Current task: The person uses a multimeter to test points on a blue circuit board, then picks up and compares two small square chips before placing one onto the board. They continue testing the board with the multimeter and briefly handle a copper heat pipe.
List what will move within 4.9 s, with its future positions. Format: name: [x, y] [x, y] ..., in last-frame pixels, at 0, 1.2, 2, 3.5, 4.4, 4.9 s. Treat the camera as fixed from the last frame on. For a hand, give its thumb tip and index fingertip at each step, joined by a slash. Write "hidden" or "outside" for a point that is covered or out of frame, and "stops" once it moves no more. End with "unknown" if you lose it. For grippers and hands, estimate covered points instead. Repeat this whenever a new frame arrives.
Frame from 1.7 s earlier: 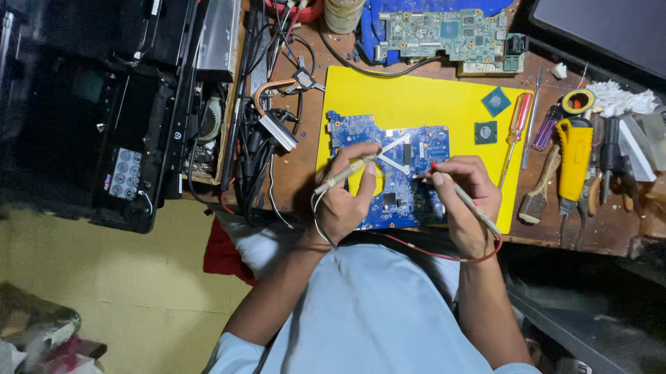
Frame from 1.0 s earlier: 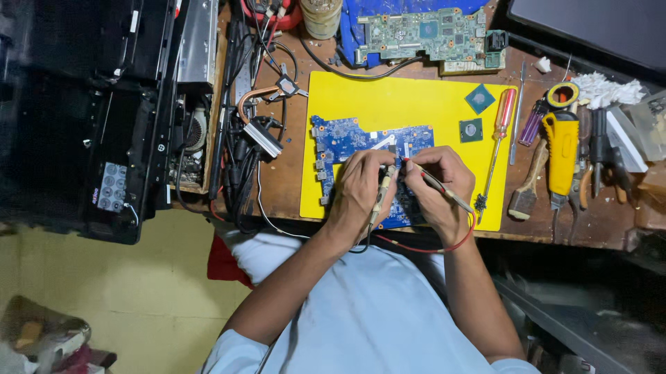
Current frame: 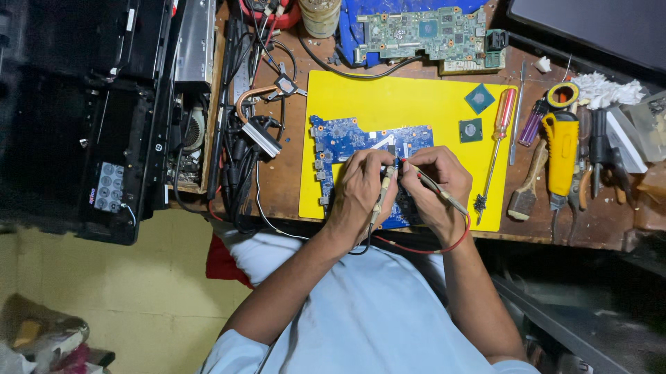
multimeter probe with black lead: [382, 194] [369, 153] [367, 154] [370, 158] [328, 168] [321, 183]
multimeter probe with red lead: [438, 189] [440, 169] [440, 170] [443, 162] [450, 173] [446, 176]
left hand: [391, 174]/[390, 164] [395, 148]/[396, 137] [393, 144]/[394, 124] [391, 142]/[396, 136] [350, 145]/[365, 142] [352, 161]/[349, 148]
right hand: [407, 163]/[409, 164] [413, 149]/[423, 139] [417, 147]/[426, 141] [419, 145]/[421, 139] [426, 145]/[428, 142] [418, 151]/[425, 139]

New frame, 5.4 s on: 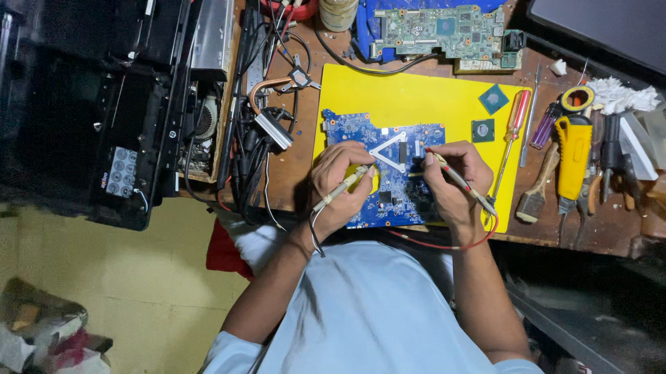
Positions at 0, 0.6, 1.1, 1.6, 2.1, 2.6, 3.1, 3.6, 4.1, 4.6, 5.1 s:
multimeter probe with black lead: [342, 187] [350, 193] [351, 194] [359, 195] [361, 194] [359, 194] [356, 186] [361, 182] [360, 182] [360, 182] [327, 178]
multimeter probe with red lead: [462, 184] [444, 210] [443, 211] [436, 215] [433, 214] [433, 214] [434, 201] [429, 189] stops
left hand: [371, 166]/[371, 164] [385, 177]/[381, 170] [381, 180]/[377, 167] [386, 187]/[380, 181] [384, 186]/[380, 180] [384, 186]/[380, 181] [382, 170]/[379, 164] [384, 166]/[378, 163] [385, 165]/[379, 163] [385, 164]/[380, 163] [360, 157]/[357, 157]
right hand: [429, 155]/[433, 149] [410, 182]/[414, 179] [408, 184]/[415, 180] [399, 191]/[403, 189] [398, 190]/[402, 190] [399, 188]/[402, 189] [403, 176]/[405, 173] [400, 165]/[400, 162] stops

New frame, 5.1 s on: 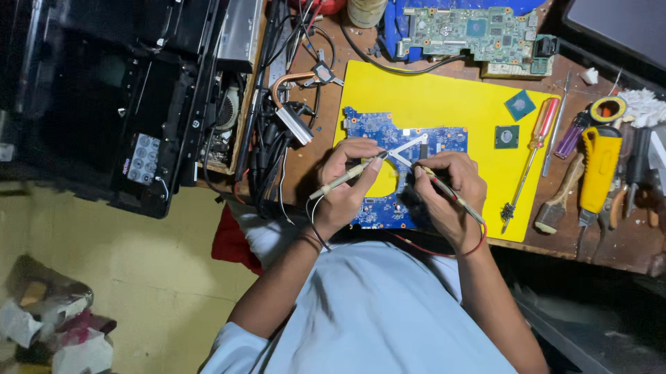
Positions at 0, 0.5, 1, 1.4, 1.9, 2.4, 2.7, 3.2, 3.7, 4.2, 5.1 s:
multimeter probe with black lead: [347, 177] [352, 179] [350, 182] [348, 186] [343, 185] [352, 163] [355, 161] [344, 189] [344, 195] stops
multimeter probe with red lead: [451, 193] [455, 193] [455, 193] [458, 198] [477, 193] [486, 178] [486, 179] [434, 214] [427, 210] [426, 211] [422, 211]
left hand: [382, 158]/[379, 158] [388, 163]/[381, 161] [379, 161]/[374, 159] [379, 167]/[374, 164] [376, 165]/[373, 161] [387, 148]/[382, 141] [389, 149]/[387, 141] [379, 177]/[375, 170] [376, 187]/[372, 185] stops
right hand: [420, 169]/[422, 165] [421, 171]/[425, 165] [420, 169]/[425, 162] [421, 169]/[425, 165] [440, 168]/[447, 162] [455, 150]/[460, 144] [448, 149]/[454, 142] [397, 189]/[403, 181] [392, 190]/[397, 186] stops

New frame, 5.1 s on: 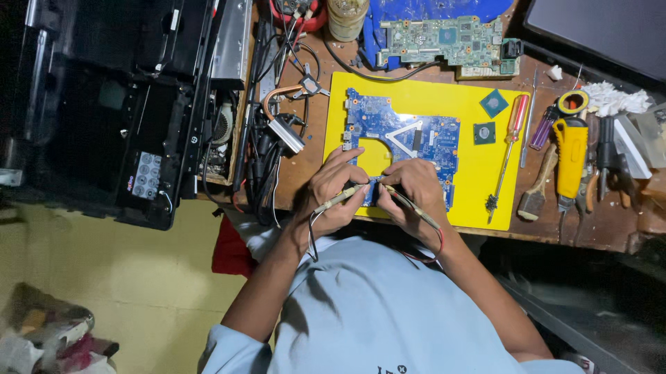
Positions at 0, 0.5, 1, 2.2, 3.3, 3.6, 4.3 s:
multimeter probe with black lead: [339, 197] [332, 204] [334, 204] [334, 194] [348, 131] [343, 128] [342, 131]
multimeter probe with red lead: [411, 206] [412, 210] [408, 207] [415, 195] [407, 129] [410, 133] [410, 135]
left hand: [368, 185]/[363, 185] [362, 187]/[355, 190] [361, 187]/[356, 188] [364, 176]/[359, 178] [368, 111]/[365, 106] [365, 111]/[363, 107] [365, 115]/[360, 114]
right hand: [381, 187]/[382, 185] [376, 189]/[381, 186] [376, 187]/[378, 182] [382, 178]/[380, 174] [379, 115]/[385, 107] [381, 117]/[386, 112] [380, 123]/[383, 120]

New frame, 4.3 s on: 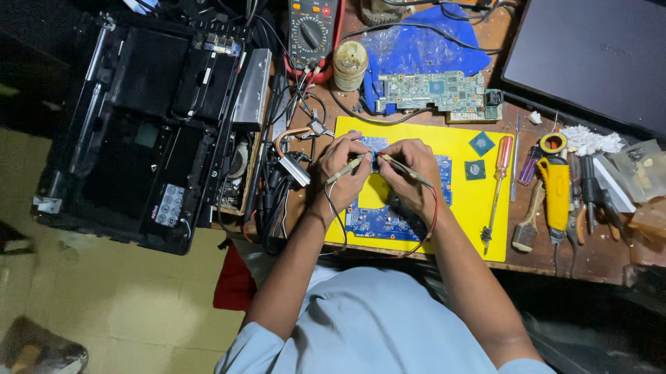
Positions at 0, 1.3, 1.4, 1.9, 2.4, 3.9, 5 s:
multimeter probe with black lead: [347, 168] [323, 165] [323, 165] [326, 169] [330, 233] [335, 233] hidden
multimeter probe with red lead: [408, 171] [472, 159] [471, 159] [460, 167] [384, 220] [380, 221] hidden
left hand: [367, 154]/[363, 153] [342, 141]/[345, 128] [341, 141]/[345, 129] [344, 146]/[348, 132] [348, 212]/[348, 195] [354, 207]/[352, 204] [360, 220]/[342, 176]
right hand: [381, 161]/[383, 159] [489, 145]/[455, 129] [488, 146]/[455, 129] [460, 141]/[439, 134] [359, 206]/[360, 196] [359, 203]/[362, 192] [339, 224]/[349, 179]

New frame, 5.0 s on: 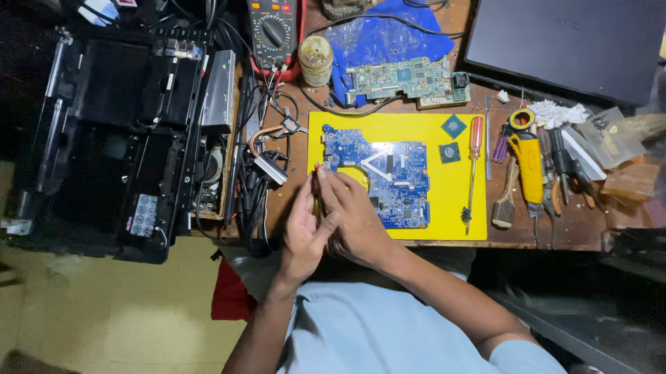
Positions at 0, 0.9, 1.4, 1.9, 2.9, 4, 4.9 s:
blue circuit board: [377, 179] [377, 180] [387, 171] [380, 163] [379, 161] [381, 160] [385, 157]
left hand: [336, 211]/[315, 169] [348, 174]/[341, 150] [330, 167]/[318, 145] [336, 183]/[345, 169] [345, 173]/[327, 147] [333, 169]/[325, 140] [338, 169]/[334, 143]
right hand: [315, 217]/[319, 171] [424, 174]/[431, 156] [430, 181]/[465, 155] [464, 185]/[440, 165] [435, 172]/[424, 159] [426, 172]/[425, 160] [426, 176]/[433, 162]

